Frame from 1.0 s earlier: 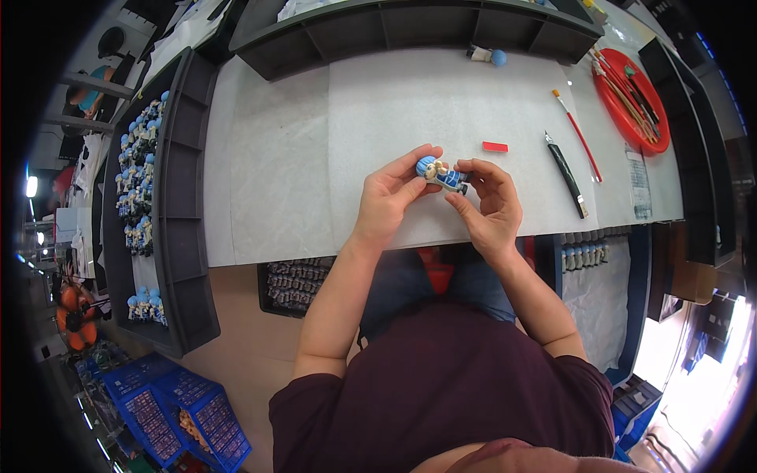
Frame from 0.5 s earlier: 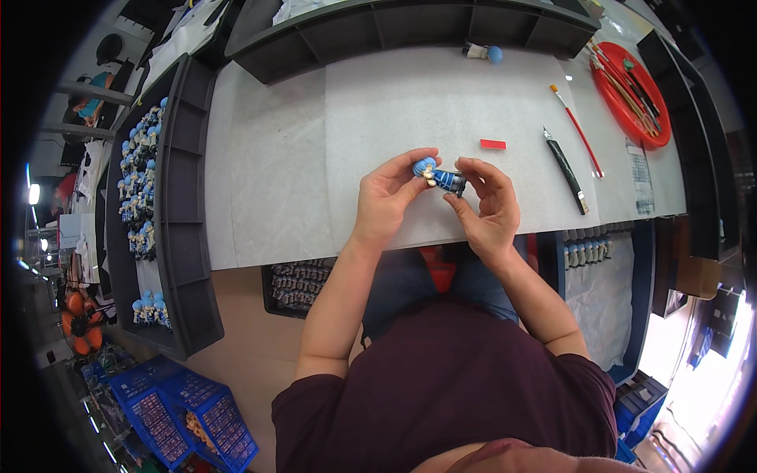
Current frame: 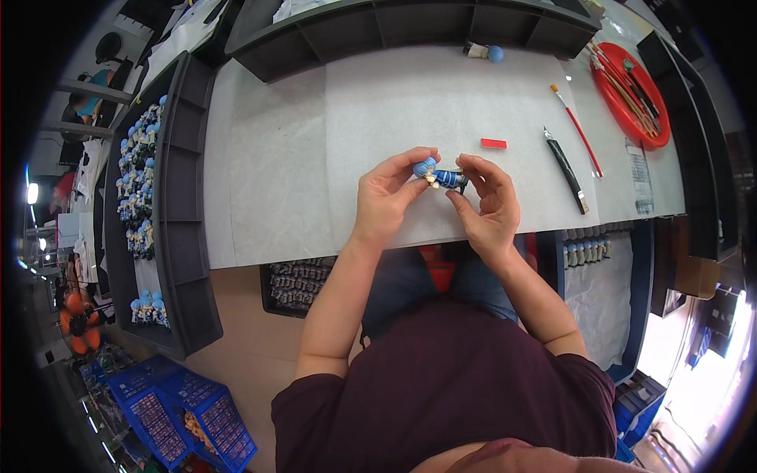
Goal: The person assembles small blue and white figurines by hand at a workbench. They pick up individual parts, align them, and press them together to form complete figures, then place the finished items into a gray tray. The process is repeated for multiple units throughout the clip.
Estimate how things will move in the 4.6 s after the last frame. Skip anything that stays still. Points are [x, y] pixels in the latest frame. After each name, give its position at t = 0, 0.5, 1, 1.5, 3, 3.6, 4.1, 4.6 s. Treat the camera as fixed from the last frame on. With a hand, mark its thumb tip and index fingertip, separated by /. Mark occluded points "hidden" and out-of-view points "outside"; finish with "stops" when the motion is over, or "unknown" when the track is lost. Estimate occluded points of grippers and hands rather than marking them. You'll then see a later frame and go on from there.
blue and white figurine: [440, 176] [440, 175] [439, 177] [437, 183] [455, 190] [623, 254] hidden hidden
left hand: [427, 181]/[429, 151] [425, 174]/[429, 150] [424, 172]/[432, 149] [426, 176]/[445, 161] [429, 181]/[435, 172] [407, 174]/[417, 165] [422, 180]/[430, 171] [444, 185]/[452, 177]
right hand: [450, 195]/[473, 159] [448, 197]/[474, 160] [446, 201]/[472, 166] [429, 208]/[453, 169] [463, 197]/[472, 177] [624, 256]/[630, 257] [638, 240]/[642, 245] [495, 59]/[492, 39]

